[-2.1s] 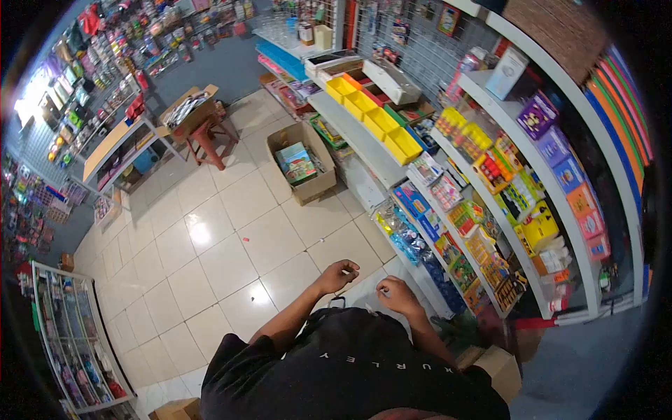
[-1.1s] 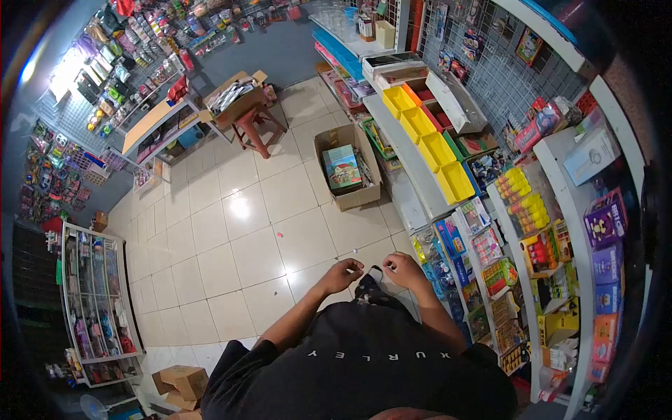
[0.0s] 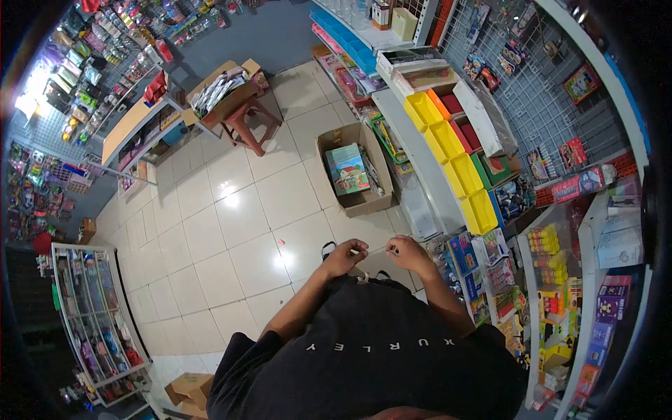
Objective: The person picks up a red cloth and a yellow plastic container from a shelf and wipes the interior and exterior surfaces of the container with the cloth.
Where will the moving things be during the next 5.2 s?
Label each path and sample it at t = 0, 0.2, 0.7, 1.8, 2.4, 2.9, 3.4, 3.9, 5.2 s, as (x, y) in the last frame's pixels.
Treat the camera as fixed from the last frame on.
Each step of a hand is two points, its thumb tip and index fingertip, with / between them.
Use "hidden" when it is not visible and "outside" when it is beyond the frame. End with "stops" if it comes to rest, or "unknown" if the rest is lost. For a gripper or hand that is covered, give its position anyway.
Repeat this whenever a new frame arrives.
red cloth: (155, 88) (155, 88) (155, 88) (155, 88) (155, 88) (155, 88) (155, 88) (155, 88) (161, 59)
left hand: (366, 253)/(365, 248) (330, 225)/(331, 221) (307, 210)/(309, 207) (330, 153)/(329, 155) (264, 144)/(266, 145) (194, 159)/(196, 160) (196, 132)/(198, 133) (165, 105)/(167, 106) (155, 68)/(155, 62)
right hand: (389, 253)/(390, 249) (354, 250)/(356, 246) (339, 225)/(341, 222) (362, 158)/(362, 156) (292, 133)/(295, 130) (218, 147)/(219, 146) (200, 126)/(201, 127) (197, 81)/(200, 80) (174, 92)/(183, 88)

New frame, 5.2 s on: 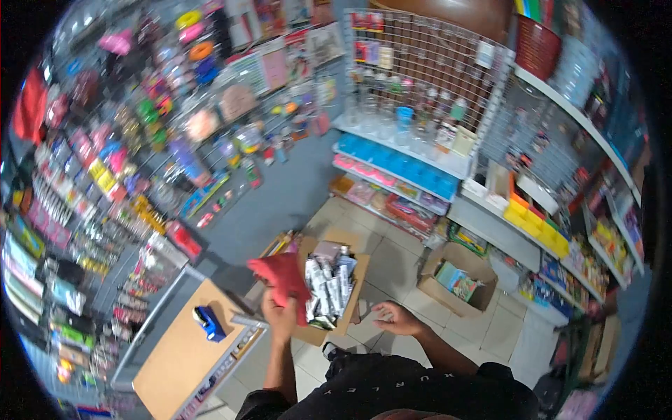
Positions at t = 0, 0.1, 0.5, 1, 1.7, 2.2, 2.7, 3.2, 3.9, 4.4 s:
red cloth: (282, 277) (367, 283) (489, 328) (522, 330) (522, 274) (538, 261) (556, 268) (556, 259) (552, 253) (557, 253)
left hand: (293, 299)/(284, 288) (354, 308)/(348, 297) (473, 334)/(470, 321) (513, 335)/(515, 304) (528, 270)/(523, 267) (535, 248)/(529, 244) (561, 263)/(554, 262) (560, 254)/(555, 252) (543, 245)/(539, 250) (556, 243)/(553, 242)
right hand: (375, 323)/(373, 310) (405, 309)/(405, 296) (510, 325)/(506, 319) (528, 332)/(524, 327) (526, 273)/(521, 270) (546, 262)/(537, 260) (561, 264)/(551, 264) (562, 255)/(552, 256) (558, 245)/(553, 247) (558, 238)/(556, 239)

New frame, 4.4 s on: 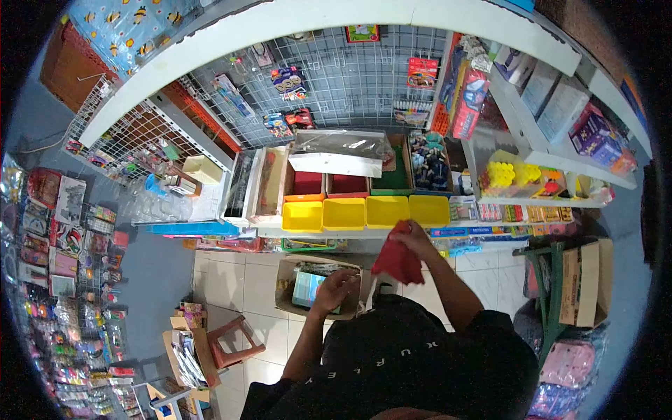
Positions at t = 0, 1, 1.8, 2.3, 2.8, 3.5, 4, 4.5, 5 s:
red cloth: (398, 258) (368, 193) (293, 229) (292, 232) (292, 246) (341, 281) (367, 274) (423, 241) (426, 243)
long white box with plastic wrap: (338, 154) (309, 154) (245, 198) stops
left hand: (353, 279)/(353, 272) (314, 303)/(311, 299) (270, 319)/(270, 315) (266, 320)/(266, 315) (272, 320)/(273, 316) (330, 282)/(329, 268) (368, 289)/(355, 258) (378, 283)/(374, 270) (377, 286)/(367, 273)
right hand: (391, 233)/(395, 227) (353, 161)/(357, 153) (271, 199)/(276, 197) (273, 199)/(280, 197) (272, 212)/(287, 217) (347, 283)/(348, 268) (375, 278)/(373, 270) (414, 238)/(429, 213) (423, 237)/(429, 231)

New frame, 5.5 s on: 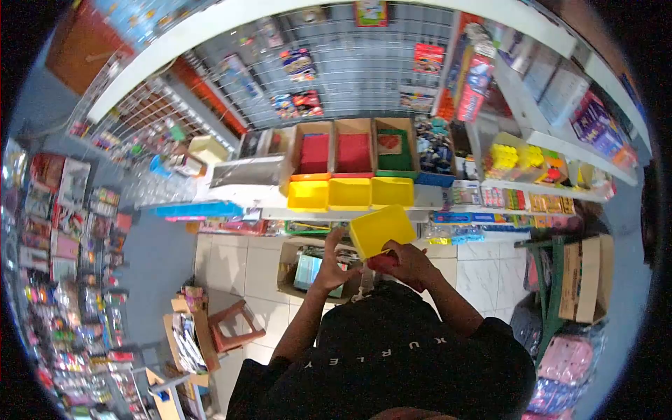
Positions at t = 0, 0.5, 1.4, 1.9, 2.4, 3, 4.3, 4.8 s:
red cloth: (386, 265) (303, 288) (225, 256) (229, 258) (232, 264) (231, 265) (245, 274) (249, 284)
yellow plastic container: (381, 231) (279, 261) (224, 248) (240, 267) (222, 227) (227, 254) (227, 269) (229, 275)
left hand: (362, 270)/(337, 230) (295, 292)/(273, 281) (237, 270)/(225, 269) (226, 271)/(227, 271) (254, 267)/(234, 246) (253, 265)/(250, 249) (234, 280)/(255, 269) (237, 292)/(259, 286)
right hand: (382, 264)/(387, 250) (301, 296)/(294, 278) (234, 300)/(228, 278) (233, 272)/(218, 240) (244, 283)/(227, 268) (241, 278)/(229, 261) (256, 270)/(235, 268) (252, 290)/(235, 277)

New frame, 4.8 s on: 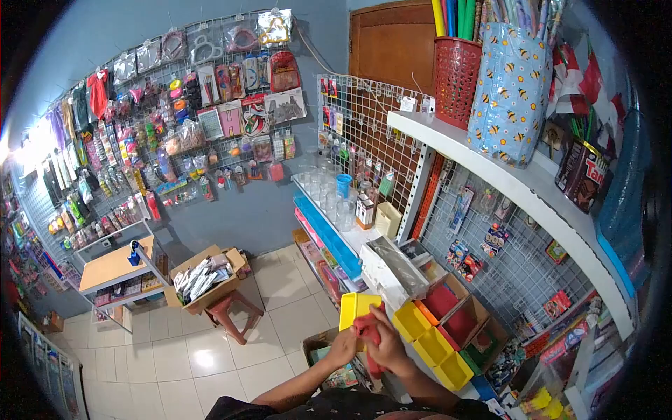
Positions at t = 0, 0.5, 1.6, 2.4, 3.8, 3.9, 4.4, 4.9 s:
red cloth: (368, 332) (381, 327) (368, 318) (376, 336) (376, 304) (367, 311) (364, 306) (351, 315)
yellow plastic container: (359, 312) (365, 326) (362, 311) (337, 311) (353, 306) (350, 303) (347, 303) (344, 302)
left hand: (353, 327)/(360, 337) (363, 336)/(366, 342) (375, 341)/(376, 331) (334, 319)/(341, 325) (368, 322)/(373, 319) (358, 312)/(365, 304) (340, 300)/(371, 300) (340, 306)/(360, 299)
right hand: (364, 337)/(365, 318) (377, 323)/(370, 303) (365, 338)/(367, 313) (378, 333)/(374, 320) (380, 306)/(384, 291) (368, 316)/(368, 301) (357, 328)/(355, 308) (348, 335)/(344, 314)

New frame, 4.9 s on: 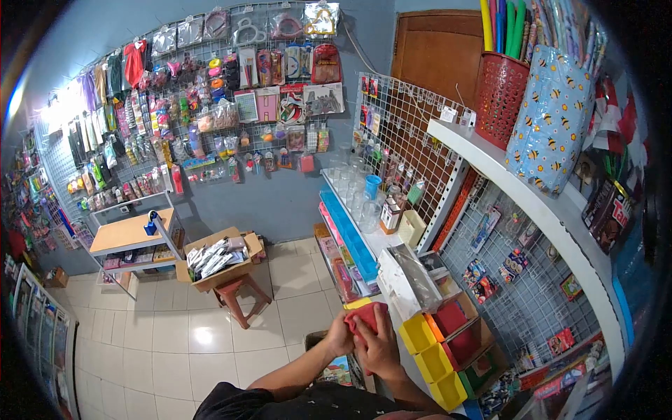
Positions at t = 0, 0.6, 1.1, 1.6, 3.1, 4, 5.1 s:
red cloth: (363, 319) (359, 322) (342, 332) (333, 337) (353, 331) (355, 327) (364, 353)
yellow plastic container: (358, 306) (350, 310) (331, 309) (320, 322) (349, 309) (349, 311) (338, 328)
left hand: (353, 309)/(374, 305) (345, 311)/(366, 306) (330, 313)/(349, 307) (319, 318)/(336, 312) (326, 301)/(356, 306) (331, 307)/(355, 308) (312, 314)/(334, 321)
right hand: (357, 339)/(357, 317) (363, 338)/(354, 325) (342, 354)/(336, 326) (343, 340)/(331, 327) (358, 347)/(352, 330) (356, 339)/(355, 323) (364, 343)/(359, 337)

